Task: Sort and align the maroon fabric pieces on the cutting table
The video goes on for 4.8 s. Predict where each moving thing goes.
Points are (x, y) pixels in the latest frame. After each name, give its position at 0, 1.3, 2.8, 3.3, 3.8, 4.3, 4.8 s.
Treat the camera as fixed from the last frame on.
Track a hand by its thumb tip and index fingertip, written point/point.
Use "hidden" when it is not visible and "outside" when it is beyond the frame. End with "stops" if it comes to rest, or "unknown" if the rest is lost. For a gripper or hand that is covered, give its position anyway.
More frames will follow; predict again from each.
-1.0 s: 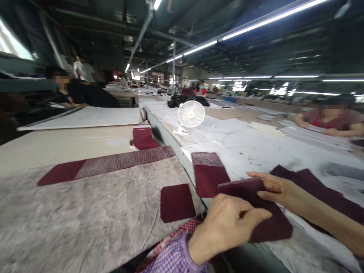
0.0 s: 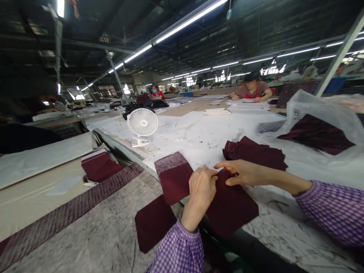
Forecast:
maroon fabric piece: (229, 205) (230, 204) (218, 210) (223, 207) (255, 159) (259, 166) (259, 166)
left hand: (215, 177)/(221, 176) (212, 179)/(220, 180) (192, 185)/(196, 192) (194, 198)/(194, 189) (183, 184)/(187, 187) (185, 190)/(186, 192) (187, 189)/(187, 190)
right hand: (226, 180)/(215, 170) (233, 173)/(224, 176) (226, 177)/(203, 183) (211, 185)/(208, 184) (248, 147)/(245, 145) (202, 177)/(198, 182) (194, 182)/(192, 182)

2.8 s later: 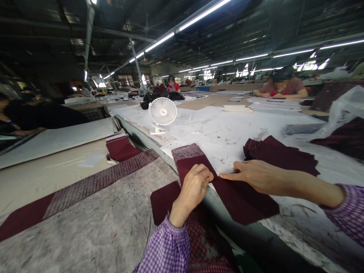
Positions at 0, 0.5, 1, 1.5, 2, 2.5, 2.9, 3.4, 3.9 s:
maroon fabric piece: (245, 199) (247, 198) (282, 160) (295, 160) stops
left hand: (211, 176)/(214, 182) (211, 187)/(212, 179) (201, 173)/(205, 176) (203, 179)/(205, 181) (204, 179)/(204, 179) (206, 175)/(205, 174) (203, 175)/(208, 177) stops
right hand: (247, 173)/(220, 176) (230, 179)/(226, 178) (274, 147)/(270, 145) (223, 169)/(217, 173) (214, 172)/(211, 173) (215, 170)/(215, 174) stops

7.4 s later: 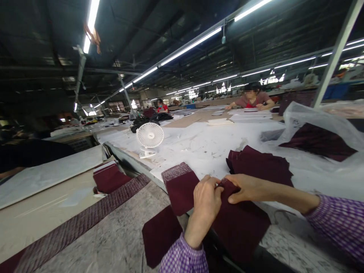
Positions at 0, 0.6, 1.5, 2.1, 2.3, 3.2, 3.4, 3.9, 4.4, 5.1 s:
maroon fabric piece: (240, 220) (236, 216) (235, 216) (230, 217) (229, 217) (229, 216) (229, 210) (258, 167) (252, 166) (252, 166)
maroon fabric piece: (180, 187) (180, 187) (180, 187) (180, 187) (180, 187) (180, 187) (180, 187) (180, 187) (173, 181) (120, 193)
left hand: (219, 187)/(221, 184) (223, 188)/(227, 185) (219, 188)/(226, 190) (205, 193)/(211, 195) (205, 194)/(209, 195) (202, 208)/(196, 198) (195, 200)/(197, 202) (190, 194)/(193, 197) (183, 187)/(186, 190) (113, 196)/(110, 194)
right hand: (230, 199)/(227, 192) (232, 182)/(229, 187) (237, 184)/(226, 187) (234, 191)/(218, 193) (233, 190)/(211, 193) (215, 194)/(201, 188) (219, 186)/(223, 188) (256, 158)/(257, 154) (194, 179)/(192, 185) (194, 188)/(189, 183)

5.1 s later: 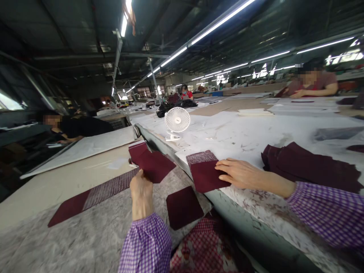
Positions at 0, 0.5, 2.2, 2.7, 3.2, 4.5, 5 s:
maroon fabric piece: (155, 165) (230, 179) (154, 224) (154, 217) stops
maroon fabric piece: (206, 171) (206, 171) (206, 171) (206, 171) (209, 172) (208, 164) (210, 169)
left hand: (148, 168)/(145, 165) (235, 193)/(238, 195) (163, 205)/(164, 194) (180, 183)/(183, 175) (204, 172)/(204, 166) (214, 170)/(217, 171) unknown
right hand: (221, 176)/(215, 171) (233, 166)/(224, 168) (242, 188)/(233, 181) (218, 165)/(213, 161) (217, 168)/(215, 166) (229, 161)/(227, 161) (217, 162)/(212, 164)

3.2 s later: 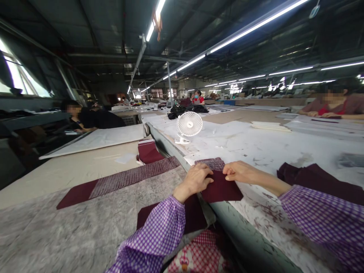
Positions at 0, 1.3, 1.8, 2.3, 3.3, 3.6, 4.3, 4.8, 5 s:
maroon fabric piece: (219, 182) (220, 173) (222, 180) (168, 162) (248, 214) (238, 213) (281, 239) (282, 234) (283, 232)
left hand: (213, 181)/(213, 175) (224, 181)/(227, 182) unknown
right hand: (228, 179)/(225, 177) (242, 174)/(238, 174) (229, 173)/(223, 174) (223, 183)/(217, 177) (257, 185)/(251, 194) (240, 180)/(239, 198) (275, 210)/(255, 189) (285, 198)/(276, 197) (281, 195)/(275, 200)

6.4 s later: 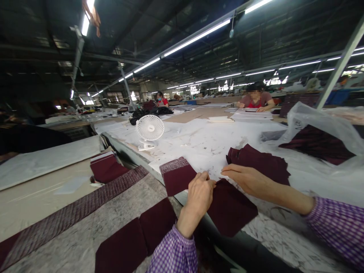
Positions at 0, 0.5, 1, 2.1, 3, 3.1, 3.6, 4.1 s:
maroon fabric piece: (231, 208) (226, 209) (224, 220) (253, 234) (299, 182) stops
maroon fabric piece: (177, 175) (177, 175) (177, 175) (177, 175) (180, 173) (181, 174) (148, 175) (190, 182)
left hand: (214, 183)/(218, 187) (202, 189)/(204, 192) (200, 190)/(202, 192) (191, 194)/(193, 188) (185, 182)/(191, 183) (185, 181)/(189, 184) (138, 175)/(137, 174) (193, 188)/(195, 192)
right hand: (234, 178)/(221, 178) (232, 183)/(217, 185) (229, 184)/(206, 187) (218, 190)/(217, 189) (223, 163)/(216, 162) (215, 169)/(207, 168) (187, 181)/(183, 174) (198, 165)/(192, 173)

